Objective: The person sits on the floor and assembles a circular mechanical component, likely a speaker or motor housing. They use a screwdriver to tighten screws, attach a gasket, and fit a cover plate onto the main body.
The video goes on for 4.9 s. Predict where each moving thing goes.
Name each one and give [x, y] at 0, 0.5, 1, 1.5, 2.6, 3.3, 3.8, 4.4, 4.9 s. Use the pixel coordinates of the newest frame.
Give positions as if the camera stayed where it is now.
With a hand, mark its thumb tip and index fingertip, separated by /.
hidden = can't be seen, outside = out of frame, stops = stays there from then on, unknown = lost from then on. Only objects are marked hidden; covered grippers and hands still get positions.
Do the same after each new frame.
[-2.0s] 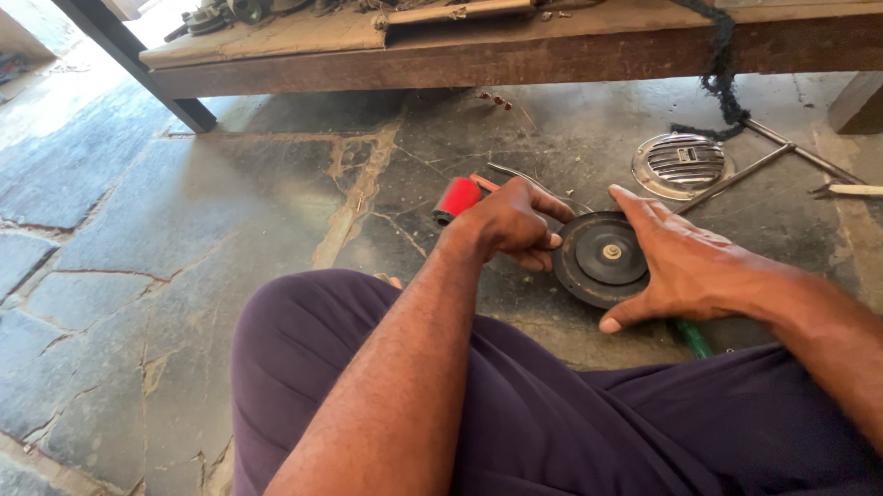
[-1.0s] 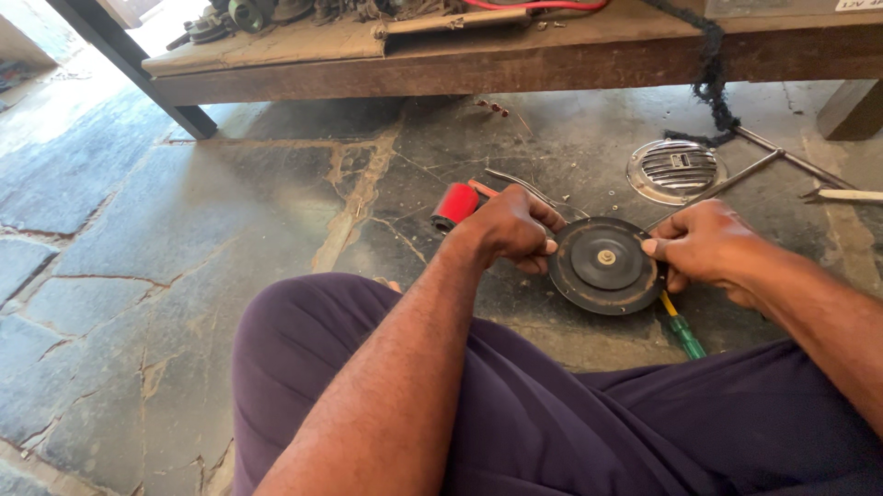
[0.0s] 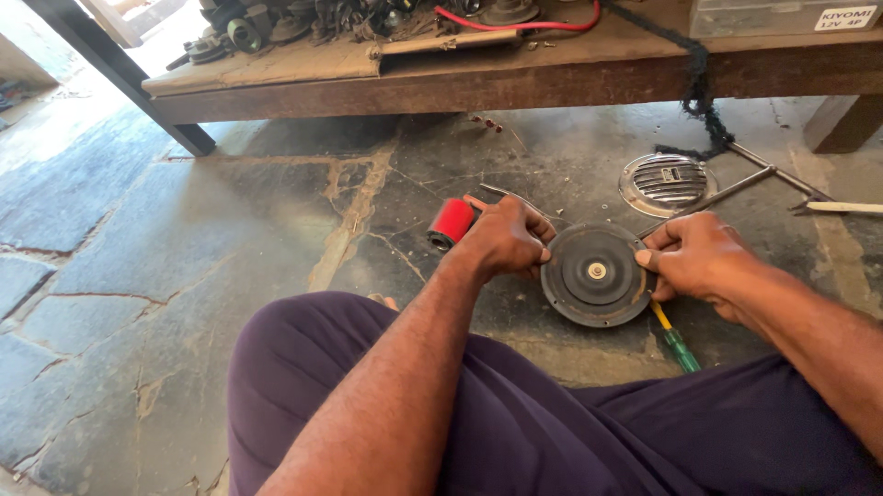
black round cover plate with brass centre nut: [596, 273] [597, 275] [596, 274] [598, 273] [660, 206] [713, 318] stops
black round horn housing with coil: [597, 288] [597, 287] [597, 287] [600, 286] [605, 265] [593, 263] [593, 263] [608, 279] [609, 283]
tan ring gasket: hidden hidden hidden hidden [606, 264] [590, 251] [459, 199] [472, 201] [472, 201]
green and yellow screwdriver: [672, 335] [672, 335] [672, 335] [672, 335] [672, 335] [672, 338] [687, 304] [661, 233] [631, 249]
left hand: [543, 256]/[548, 251] [547, 251]/[554, 247] [545, 252]/[553, 246] [548, 252]/[551, 250] [556, 217]/[560, 240] [538, 237]/[548, 232] [502, 173]/[488, 151] [597, 304]/[557, 228] [603, 313]/[580, 230]
right hand: [640, 256]/[644, 254] [638, 255]/[640, 255] [638, 254]/[642, 252] [640, 253]/[645, 250] [645, 233]/[695, 178] [656, 330]/[703, 329] [679, 322]/[717, 320] [682, 239]/[683, 228] [643, 264]/[646, 247]

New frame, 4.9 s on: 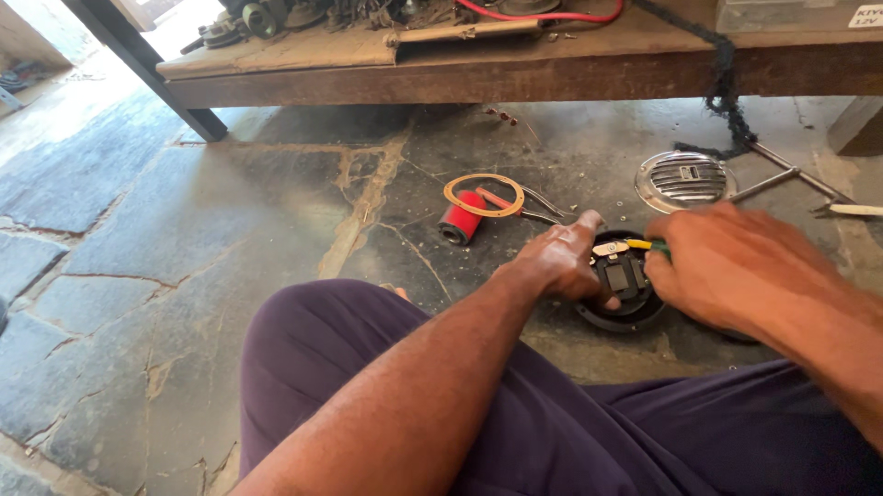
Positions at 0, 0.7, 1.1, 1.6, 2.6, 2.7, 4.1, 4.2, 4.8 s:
tan ring gasket: [484, 194] [484, 194] [484, 194] [484, 194] [484, 194] [484, 194] [511, 146] [534, 116] [611, 285]
green and yellow screwdriver: [650, 247] [640, 251] [640, 250] [651, 250] [670, 244] [693, 253] [641, 341] stops
left hand: [613, 311]/[592, 227] [610, 315]/[607, 218] [614, 313]/[611, 219] [626, 318]/[624, 223] [619, 314]/[621, 227] [611, 304]/[608, 224] [527, 154]/[524, 138] [561, 134]/[561, 114] [570, 250]/[573, 238]
right hand: [657, 263]/[661, 246] [643, 270]/[644, 254] [652, 274]/[658, 267] [661, 257]/[647, 240] [676, 260]/[682, 251] [704, 274]/[713, 261] [699, 234]/[742, 195] [702, 221]/[745, 194] [643, 271]/[669, 231]

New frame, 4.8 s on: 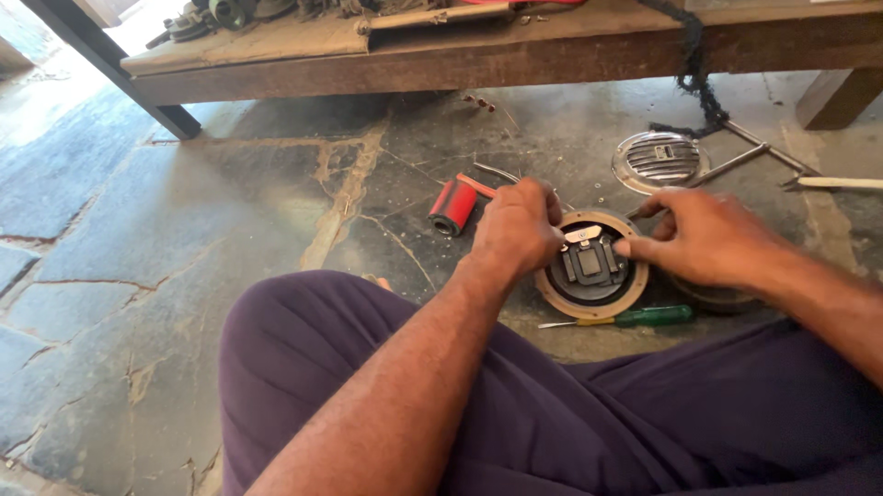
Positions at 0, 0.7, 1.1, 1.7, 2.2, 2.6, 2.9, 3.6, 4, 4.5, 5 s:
black round cover plate with brass centre nut: [717, 293] [717, 293] [717, 293] [717, 293] [717, 293] [696, 257] [720, 268] [694, 82] [567, 191] [557, 226] [560, 237]
black round horn housing with coil: [592, 266] [601, 268] [607, 264] [606, 260] [608, 258] [608, 257] [607, 256] [608, 257] [589, 270] [590, 281] [592, 279]
tan ring gasket: [592, 266] [603, 269] [607, 264] [607, 260] [608, 256] [609, 256] [608, 256] [607, 256] [601, 258] [598, 261] hidden
left hand: [552, 234]/[554, 222] [560, 230]/[561, 218] [564, 223]/[559, 220] [554, 221]/[559, 220] [548, 223]/[565, 217] [549, 216]/[559, 217] [554, 214]/[558, 217] [561, 212]/[559, 216] [549, 211]/[556, 219] stops
right hand: [623, 252]/[648, 211] [641, 239]/[650, 241] [649, 230]/[658, 251] [656, 232]/[657, 239] [685, 218]/[696, 223] [698, 301]/[731, 226] [704, 278]/[760, 249] [734, 137]/[699, 134] [617, 260]/[610, 198] [595, 278]/[591, 214] [589, 280]/[591, 218]

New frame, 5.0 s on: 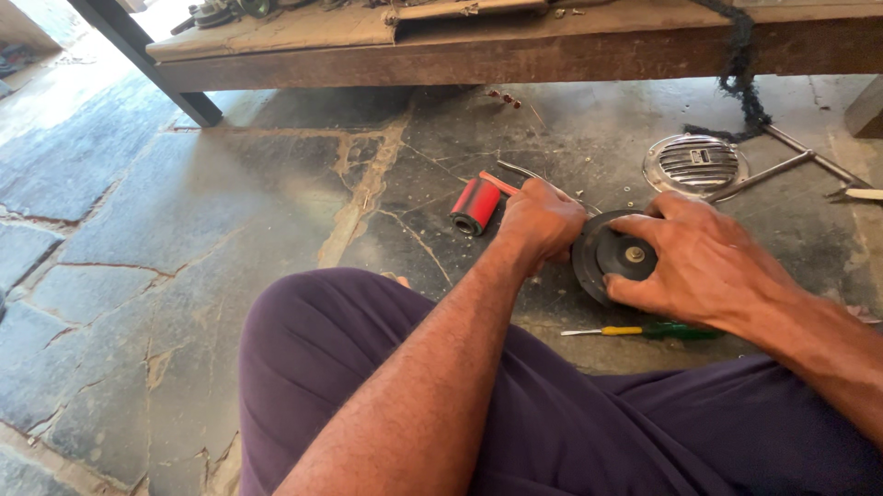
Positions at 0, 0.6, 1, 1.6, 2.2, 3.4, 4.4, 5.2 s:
black round cover plate with brass centre nut: [629, 259] [627, 259] [630, 258] [631, 255] [634, 255] [634, 253] [638, 252] [623, 170]
black round horn housing with coil: [615, 285] [615, 285] [628, 273] [630, 273] [632, 272] [636, 272] [640, 270] [639, 180]
left hand: [577, 215]/[582, 221] [571, 224]/[585, 225] [575, 228]/[586, 226] [574, 222]/[588, 213] [572, 224]/[585, 213] [640, 324]/[617, 187] [655, 329]/[629, 194] [633, 159]/[592, 155]
right hand: [614, 287]/[617, 222] [613, 287]/[617, 223] [632, 320]/[659, 182] [634, 322]/[666, 190] [685, 253]/[678, 255] [682, 245]/[676, 251] [685, 243]/[676, 248] [720, 130]/[667, 155]

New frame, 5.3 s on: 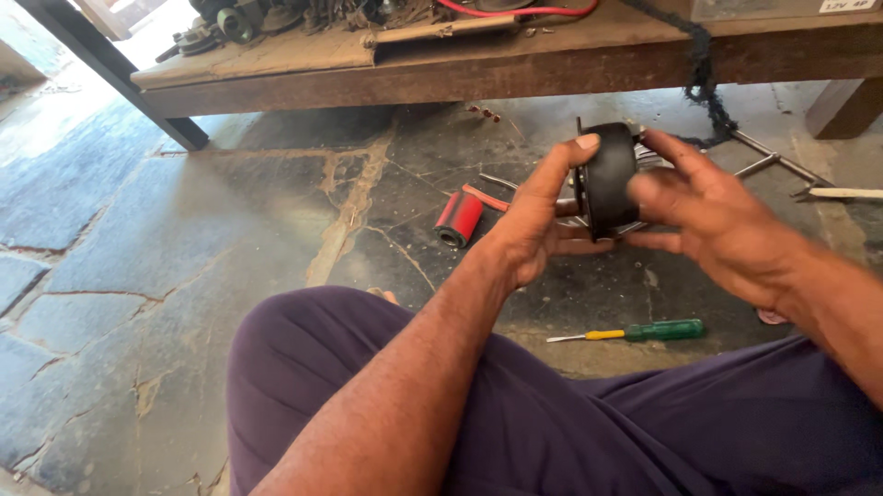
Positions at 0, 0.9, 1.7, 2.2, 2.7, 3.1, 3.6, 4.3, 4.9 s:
black round cover plate with brass centre nut: [581, 179] hidden hidden hidden hidden [605, 245] [587, 266] [706, 222] [724, 295]
black round horn housing with coil: [613, 179] [615, 191] [609, 192] [604, 189] [610, 202] [606, 258] [584, 283] [599, 263] [585, 275]
tan ring gasket: hidden hidden hidden hidden hidden hidden hidden [601, 263] [585, 273]
left hand: [585, 144]/[600, 159] [552, 130]/[630, 146] [555, 136]/[622, 148] [548, 127]/[624, 141] [594, 141]/[620, 154] [625, 301]/[591, 182] [562, 235]/[544, 179] [566, 166]/[544, 187] [554, 243]/[552, 215]
right hand: [642, 182]/[642, 141] [574, 249]/[659, 123] [572, 248]/[655, 128] [570, 255]/[652, 119] [582, 249]/[659, 156] [651, 223]/[645, 194] [579, 284]/[608, 232] [690, 236]/[752, 229] [635, 242]/[667, 221]

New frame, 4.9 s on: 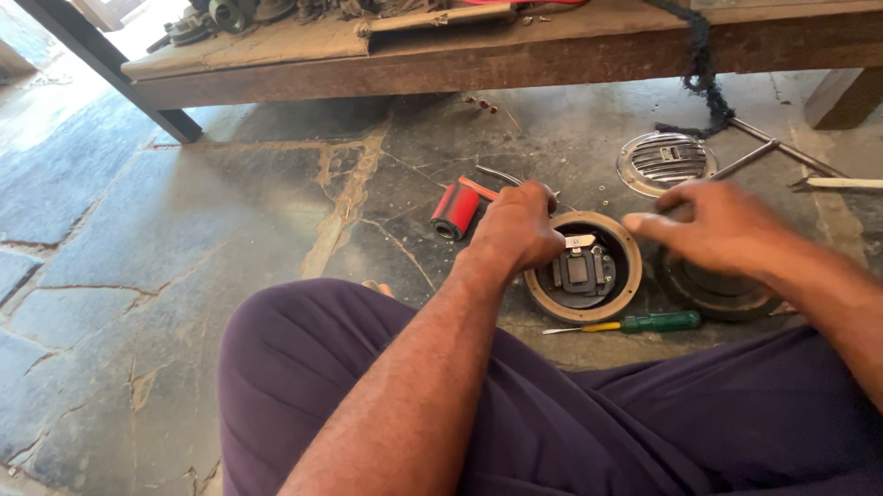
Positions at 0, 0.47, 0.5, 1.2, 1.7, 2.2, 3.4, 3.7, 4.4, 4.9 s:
black round horn housing with coil: [582, 267] [594, 263] [595, 261] [580, 248] [566, 262] [567, 264] [572, 246] [568, 256] [589, 262] [590, 260]
tan ring gasket: [582, 266] [602, 246] [604, 245] [715, 261] stops
green and yellow screwdriver: [625, 325] [625, 325] [625, 325] [625, 325] [625, 325] [625, 325] [625, 325] [631, 333] [619, 213] [589, 213]
left hand: [551, 236]/[549, 208] [550, 200]/[553, 206] [550, 205]/[554, 207] [540, 230]/[539, 217] [531, 230]/[537, 229] [530, 234]/[537, 233] [545, 202]/[534, 211] [554, 194]/[548, 222] [568, 181]/[562, 221] [592, 197]/[584, 228]
right hand: [633, 234]/[665, 213] [656, 235]/[655, 223] [659, 233]/[658, 220] [673, 229]/[701, 181] [599, 263]/[595, 245] [600, 261]/[592, 242] [632, 321]/[648, 297] [655, 353]/[638, 326] [631, 224]/[620, 206] [602, 207]/[623, 224]

